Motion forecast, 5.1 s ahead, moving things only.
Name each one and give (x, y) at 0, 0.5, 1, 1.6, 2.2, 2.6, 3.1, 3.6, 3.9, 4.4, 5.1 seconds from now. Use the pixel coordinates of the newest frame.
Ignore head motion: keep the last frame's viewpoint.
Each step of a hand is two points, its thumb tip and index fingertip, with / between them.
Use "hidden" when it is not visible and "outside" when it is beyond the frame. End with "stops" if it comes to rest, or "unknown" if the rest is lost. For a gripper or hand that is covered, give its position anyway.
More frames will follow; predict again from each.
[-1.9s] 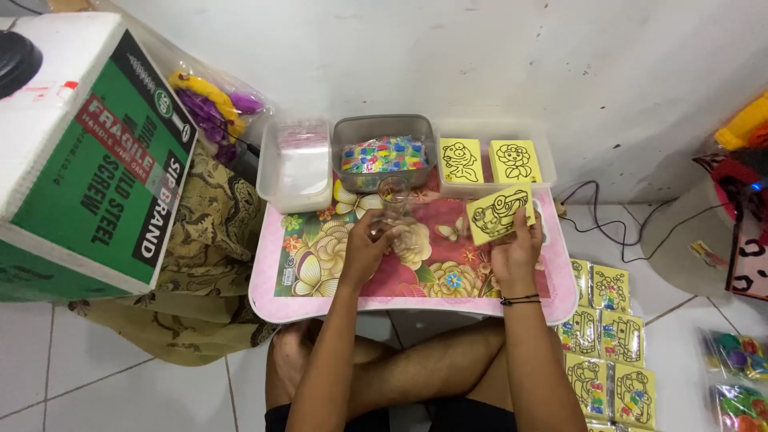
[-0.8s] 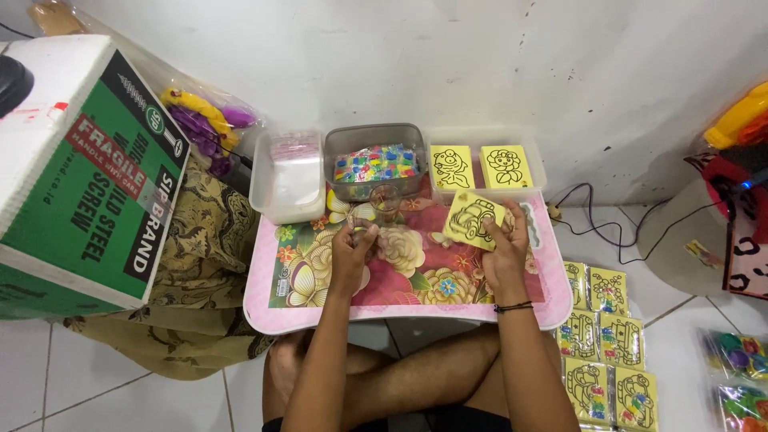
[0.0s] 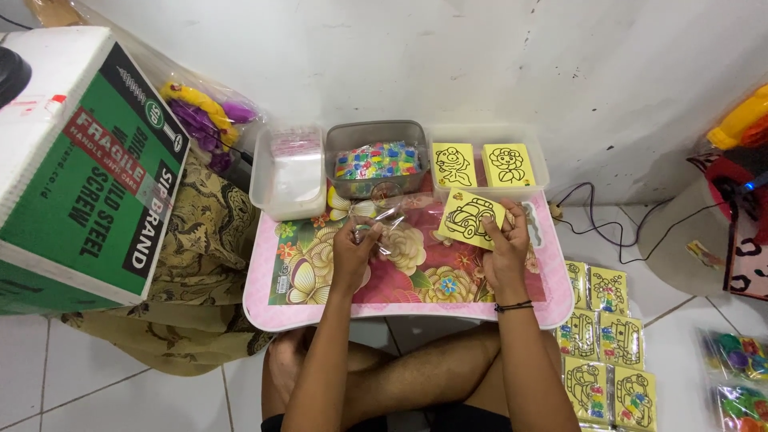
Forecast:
yellow card with car drawing: (472, 220) (464, 223) (465, 221) (465, 226) (460, 230) (458, 232) (458, 233) (448, 232) (441, 232) (430, 235) (424, 234)
clear plastic sleeve: (394, 223) (394, 222) (396, 219) (398, 218) (404, 232) (409, 232) (411, 233) (418, 233) stops
left hand: (379, 225)/(376, 225) (378, 223)/(376, 222) (383, 228)/(380, 225) (381, 227)/(380, 225) (388, 228)/(390, 228) (387, 227)/(392, 225) (386, 228)/(390, 227) (388, 230)/(392, 228) (392, 232)/(393, 230) stops
right hand: (487, 218)/(505, 201) (478, 220)/(497, 202) (479, 219)/(502, 199) (478, 221)/(502, 199) (477, 221)/(493, 201) (461, 229)/(488, 199) (460, 230)/(488, 199) (463, 228)/(487, 197) (465, 230)/(478, 199) (446, 236)/(469, 197) (452, 233)/(467, 200)

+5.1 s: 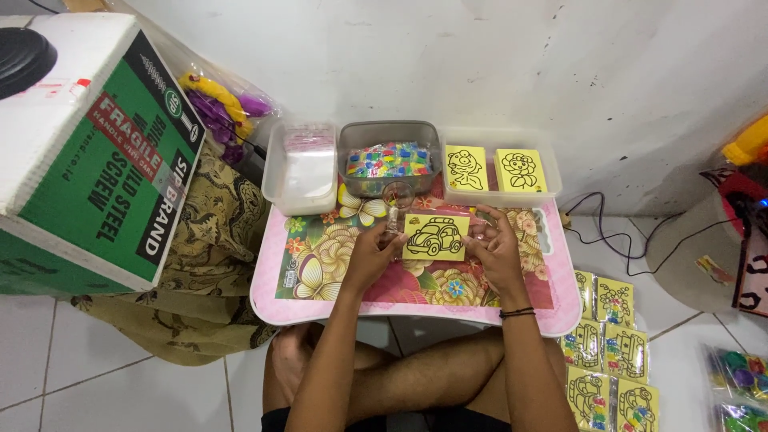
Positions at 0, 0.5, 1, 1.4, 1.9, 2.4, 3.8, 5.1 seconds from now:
yellow card with car drawing: (436, 238) (430, 234) (427, 237) (424, 238) (421, 240) (416, 240) (414, 241) (412, 249)
left hand: (406, 236)/(406, 232) (409, 239)/(405, 230) (409, 239)/(403, 228) (412, 239)/(406, 227) (409, 243)/(406, 231) (408, 244)/(406, 235) (400, 235)/(404, 229) (404, 234)/(400, 252)
right hand: (464, 238)/(481, 206) (463, 237)/(480, 204) (466, 237)/(479, 205) (466, 239)/(474, 210) (464, 240)/(468, 213) (462, 243)/(461, 220) (463, 242)/(462, 217) (463, 245)/(458, 225)

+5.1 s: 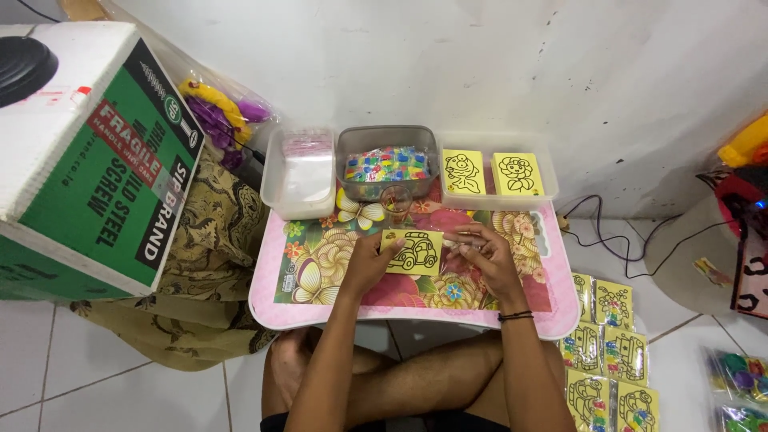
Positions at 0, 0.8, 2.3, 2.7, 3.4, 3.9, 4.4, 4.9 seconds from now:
yellow card with car drawing: (410, 252) (401, 244) (357, 222) (363, 221) (381, 234) (385, 236) stops
clear plastic sleeve: (427, 253) (421, 245) (372, 215) (378, 214) (402, 232) (406, 235) stops
left hand: (403, 237)/(398, 256) (392, 240)/(393, 232) (341, 223)/(343, 216) (345, 221)/(348, 216) (366, 227)/(367, 224) (371, 227)/(371, 225) (372, 229)/(372, 227) (375, 230)/(376, 228)
right hand: (461, 248)/(456, 228) (493, 231)/(493, 218) (401, 218)/(400, 212) (416, 190)/(414, 183) (466, 236)/(465, 231) (465, 243)/(467, 237) (459, 250)/(461, 247) (447, 230)/(450, 226)

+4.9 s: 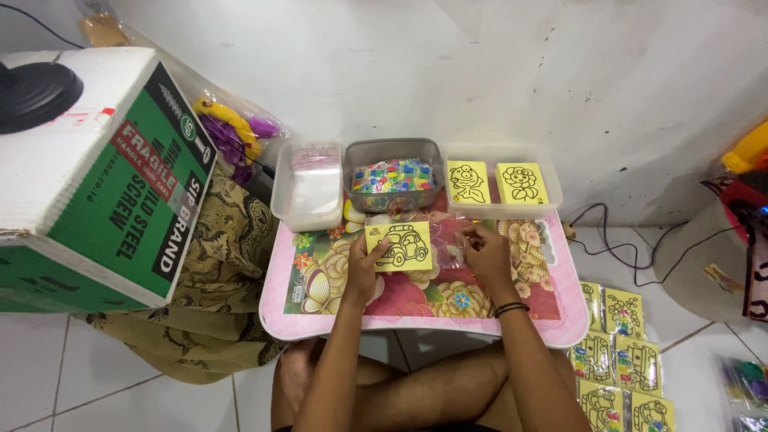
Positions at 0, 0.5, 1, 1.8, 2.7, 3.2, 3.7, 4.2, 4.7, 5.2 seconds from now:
yellow card with car drawing: (398, 246) (399, 247) (399, 247) (394, 243) (411, 256) (419, 267) stops
clear plastic sleeve: (416, 245) (418, 246) (418, 245) (413, 240) (428, 256) (436, 266) stops
left hand: (385, 239)/(386, 237) (387, 238)/(388, 236) (388, 238)/(388, 235) (382, 236)/(383, 235) (405, 250)/(404, 253) (405, 257)/(402, 272) (408, 255)/(403, 274) (415, 261)/(410, 276) stops
right hand: (456, 238)/(459, 234) (468, 237)/(467, 231) (466, 241)/(467, 235) (466, 236)/(458, 229) (453, 248)/(456, 237) (452, 252)/(453, 240) (453, 250)/(453, 239) (450, 256)/(453, 245) stops

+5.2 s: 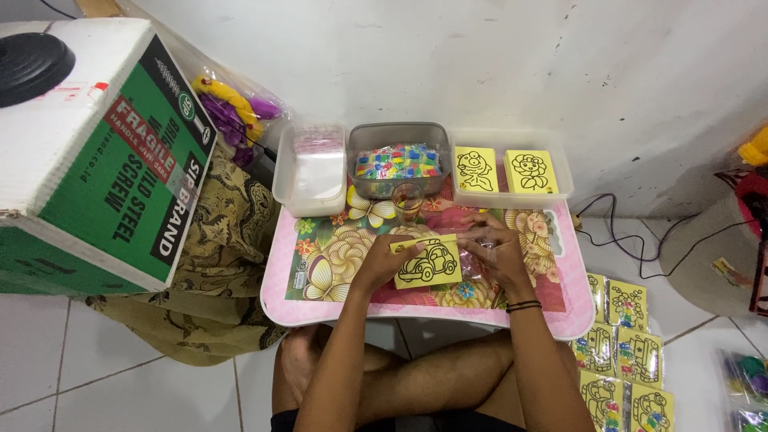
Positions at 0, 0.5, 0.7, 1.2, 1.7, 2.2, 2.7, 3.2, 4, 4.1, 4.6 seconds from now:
yellow card with car drawing: (426, 260) (422, 258) (423, 258) (424, 259) (425, 257) (430, 242) stops
clear plastic sleeve: (444, 258) (440, 254) (441, 255) (442, 257) (443, 255) (448, 242) stops
left hand: (421, 250)/(420, 261) (420, 245)/(420, 251) (420, 246)/(421, 252) (420, 248)/(421, 254) (423, 246)/(421, 257) (416, 240)/(401, 262) (418, 251)/(409, 261) stops
right hand: (455, 244)/(457, 235) (457, 241)/(460, 233) (457, 242)/(459, 232) (455, 245)/(458, 236) (454, 259)/(454, 254) (457, 244)/(459, 236) (452, 250)/(453, 246) stops

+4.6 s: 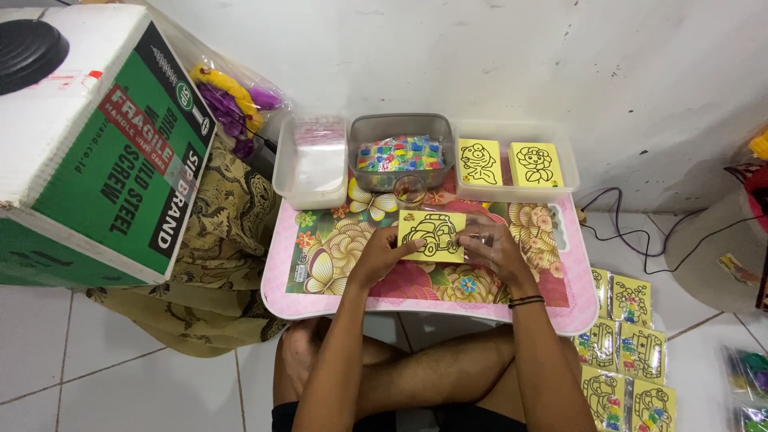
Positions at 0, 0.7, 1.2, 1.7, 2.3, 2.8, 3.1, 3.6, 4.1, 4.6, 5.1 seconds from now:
yellow card with car drawing: (431, 235) (432, 237) (433, 237) (432, 238) (427, 235) (378, 199) (367, 196) (365, 195) (367, 197) (400, 206) (410, 215)
clear plastic sleeve: (450, 236) (452, 239) (451, 240) (450, 240) (447, 236) (390, 186) (377, 182) (375, 179) (378, 183) (415, 199) (429, 212)
small multicolored packet: hidden hidden hidden hidden hidden hidden hidden hidden hidden (456, 152) (473, 208)
left hand: (418, 244)/(413, 252) (418, 244)/(413, 253) (420, 245)/(415, 252) (420, 246)/(415, 252) (417, 241)/(415, 248) (374, 210)/(379, 222) (366, 212)/(374, 210) (363, 207)/(373, 204) (365, 212)/(369, 208) (395, 212)/(398, 222) (403, 223)/(402, 234)
right hand: (459, 243)/(455, 242) (465, 241)/(453, 241) (461, 243)/(451, 242) (464, 243)/(453, 249) (511, 216)/(496, 227) (512, 211)/(499, 217) (468, 164)/(471, 164) (426, 155)/(424, 146) (405, 161)/(402, 158) (471, 146)/(481, 144) (489, 207)/(491, 195)

